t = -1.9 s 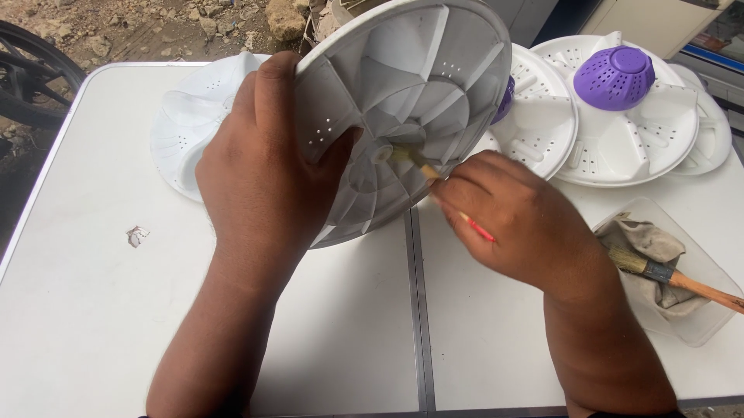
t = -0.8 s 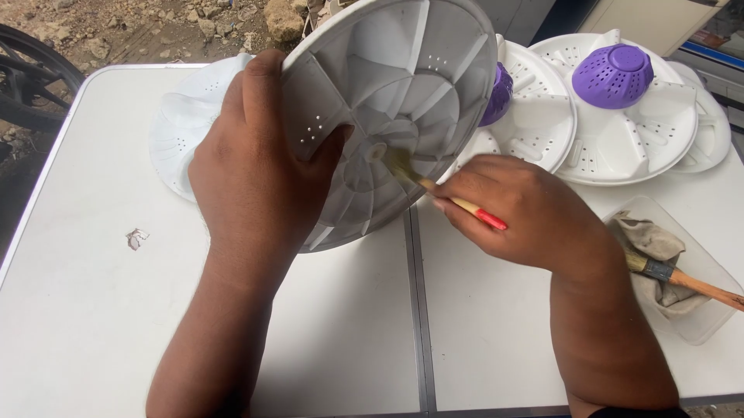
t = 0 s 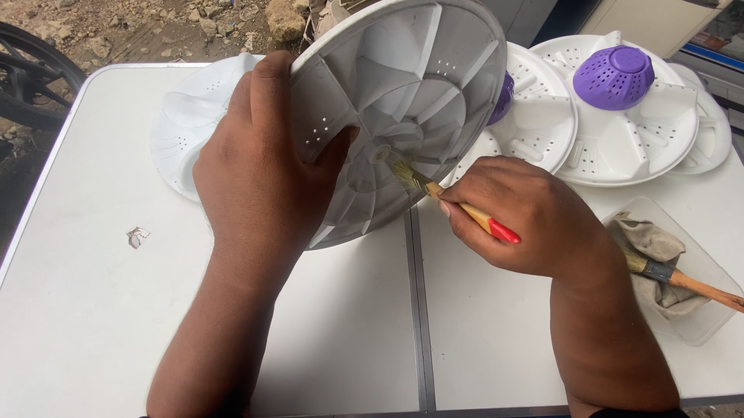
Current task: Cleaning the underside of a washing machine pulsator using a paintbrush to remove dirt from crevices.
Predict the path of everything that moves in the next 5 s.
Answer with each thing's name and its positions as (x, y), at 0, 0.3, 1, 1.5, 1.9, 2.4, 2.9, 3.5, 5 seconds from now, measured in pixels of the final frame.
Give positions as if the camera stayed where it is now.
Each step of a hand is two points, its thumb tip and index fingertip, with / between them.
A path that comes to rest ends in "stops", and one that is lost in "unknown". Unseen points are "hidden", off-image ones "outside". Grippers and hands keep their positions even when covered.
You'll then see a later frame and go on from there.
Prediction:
grey ribbed pulsator disc: (387, 125) (382, 124) (386, 125) (386, 126) (379, 126) (379, 124) (380, 126) (373, 127) (364, 128)
red-tipped paintbrush with pale bristles: (455, 202) (420, 198) (433, 195) (420, 202) (454, 179) (505, 149) (489, 141) (473, 139) (469, 144)
left hand: (347, 137)/(288, 62) (345, 136)/(279, 59) (347, 136)/(281, 58) (346, 136)/(281, 56) (340, 133)/(273, 54) (342, 133)/(276, 56) (342, 135)/(278, 55) (337, 132)/(271, 52) (326, 132)/(259, 50)
right hand: (447, 203)/(452, 206) (415, 195)/(421, 203) (426, 196)/(429, 201) (424, 205)/(418, 205) (442, 187)/(450, 191) (499, 152)/(500, 144) (481, 152)/(483, 145) (459, 148)/(456, 135) (459, 155)/(460, 143)

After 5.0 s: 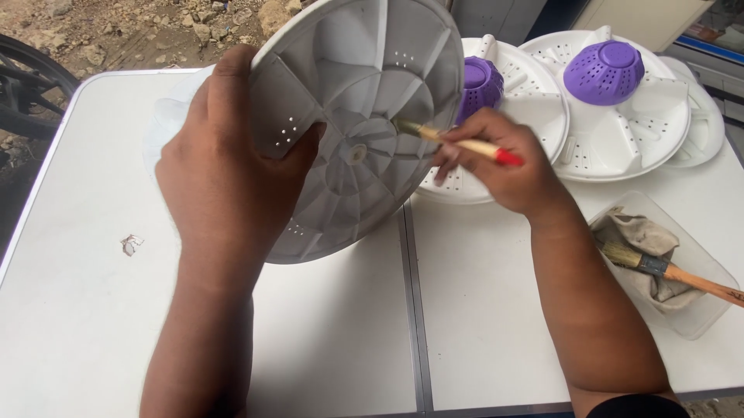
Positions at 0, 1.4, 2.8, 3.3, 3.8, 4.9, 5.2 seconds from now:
grey ribbed pulsator disc: (351, 129) (336, 137) stops
red-tipped paintbrush with pale bristles: (458, 142) (450, 141) (459, 161) (419, 197) (386, 240) (391, 230) (393, 223)
left hand: (314, 134)/(242, 53) (295, 137)/(234, 58) (296, 138)/(235, 60) stops
right hand: (449, 153)/(449, 141) (434, 156)/(434, 145) (451, 173)/(451, 170) (421, 217)/(415, 203) (388, 248)/(384, 240) (400, 236)/(391, 229) (400, 238)/(397, 234)

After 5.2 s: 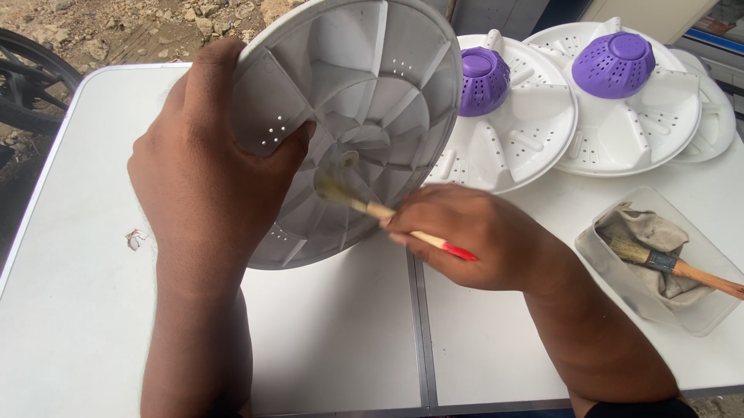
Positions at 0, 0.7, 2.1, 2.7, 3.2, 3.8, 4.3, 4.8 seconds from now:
red-tipped paintbrush with pale bristles: (398, 221) (390, 228) (417, 194) (407, 203) (397, 203) (404, 197) (409, 215) (440, 174)
right hand: (405, 236)/(402, 231) (399, 239)/(390, 227) (412, 210)/(412, 203) (405, 216)/(405, 214) (399, 214)/(392, 210) (400, 216)/(398, 204) (406, 226)/(411, 227) (429, 181)/(432, 180)

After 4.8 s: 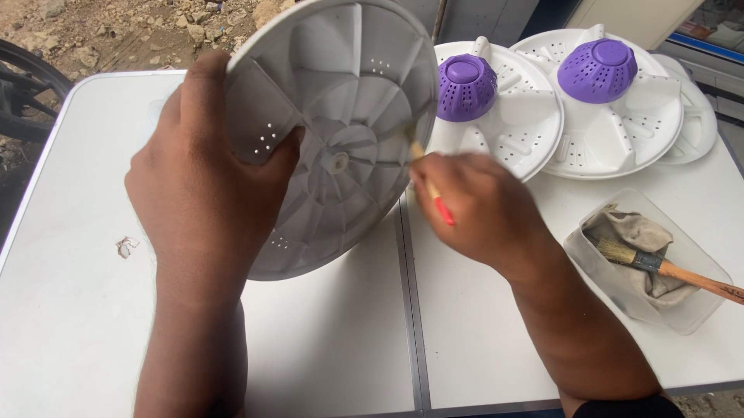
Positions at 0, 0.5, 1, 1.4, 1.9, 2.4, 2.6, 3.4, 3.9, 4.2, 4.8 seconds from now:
red-tipped paintbrush with pale bristles: (428, 176) (431, 173) (384, 216) (388, 212) (381, 213) (404, 198) (377, 228) (410, 185) (378, 223) (383, 222) (393, 208)
left hand: (296, 143)/(220, 60) (293, 142)/(221, 59) (294, 143)/(223, 64) (293, 143)/(224, 65) (292, 142)/(222, 63) (292, 141)/(224, 64) (294, 144)/(230, 73) (295, 145)/(233, 67) (298, 143)/(237, 63) stops
right hand: (417, 183)/(421, 183) (415, 189)/(421, 184) (383, 232)/(386, 223) (387, 224)/(392, 222) (383, 231)/(379, 223) (396, 214)/(401, 207) (379, 240)/(383, 233) (396, 210)/(397, 203) (380, 232)/(377, 224) (383, 229)/(383, 223) (391, 225)/(386, 218)

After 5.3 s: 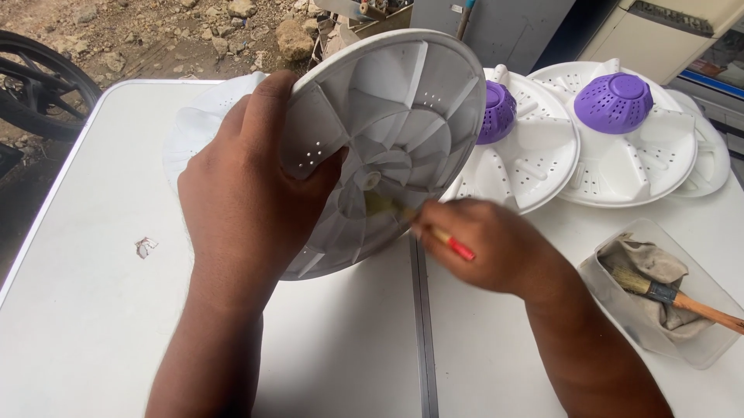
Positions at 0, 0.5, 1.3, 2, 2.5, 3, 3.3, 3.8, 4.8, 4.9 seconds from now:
grey ribbed pulsator disc: (374, 157) (372, 157) (366, 153) (364, 155) (346, 174) (325, 175) (323, 177) (331, 171) (327, 247) (325, 249)
red-tipped paintbrush with pale bristles: (421, 223) (416, 233) (420, 225) (427, 215) (383, 245) (406, 249) (409, 252) (364, 272) (508, 270) (498, 269)
left hand: (334, 157)/(290, 85) (334, 156)/(287, 84) (329, 159)/(283, 79) (324, 162)/(285, 80) (312, 172)/(274, 51) (299, 165)/(263, 55) (302, 169)/(268, 62) (304, 167)/(268, 60) (286, 216)/(244, 168) (282, 215)/(240, 174)
right hand: (417, 241)/(420, 240) (413, 245)/(411, 239) (417, 241)/(411, 234) (416, 240)/(416, 231) (378, 260)/(376, 250) (395, 262)/(393, 254) (401, 271)/(394, 258) (375, 282)/(370, 278) (542, 263)/(513, 253) (528, 265)/(504, 253)

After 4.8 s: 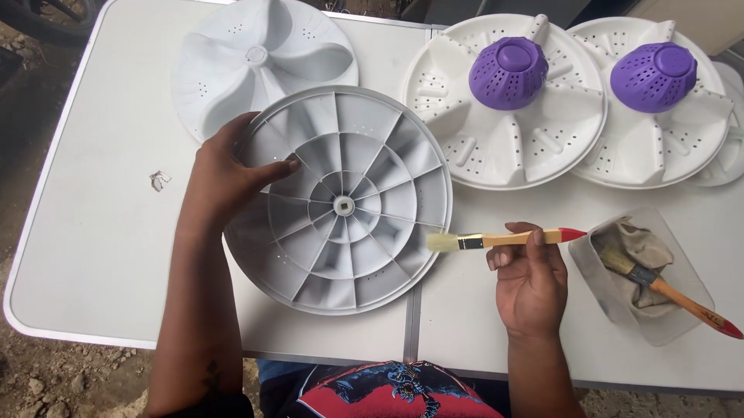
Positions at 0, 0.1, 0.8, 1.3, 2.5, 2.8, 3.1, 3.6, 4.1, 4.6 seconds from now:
grey ribbed pulsator disc: (339, 201) (337, 202) (341, 209) (351, 225) (362, 197) (368, 200) (366, 207) (387, 220) (394, 238) (391, 257)
red-tipped paintbrush with pale bristles: (506, 239) (497, 238) (434, 273) (451, 278) (493, 258) (496, 246) (531, 265) (497, 272) (478, 311) (484, 364)
left hand: (303, 169)/(262, 115) (299, 167)/(258, 119) (265, 160)/(276, 127) (275, 160)/(283, 166) (278, 158)/(261, 177) (278, 159)/(278, 171) (280, 164)/(255, 185) (323, 151)/(300, 168) (333, 160)/(330, 168) (344, 172)/(313, 188)
right hand: (539, 237)/(514, 225) (525, 238)/(506, 223) (429, 281)/(427, 263) (447, 282)/(442, 273) (492, 263)/(496, 256) (511, 251)/(515, 246) (539, 265)/(545, 260) (496, 271)/(492, 262) (476, 311)/(472, 301) (483, 370)/(471, 343)

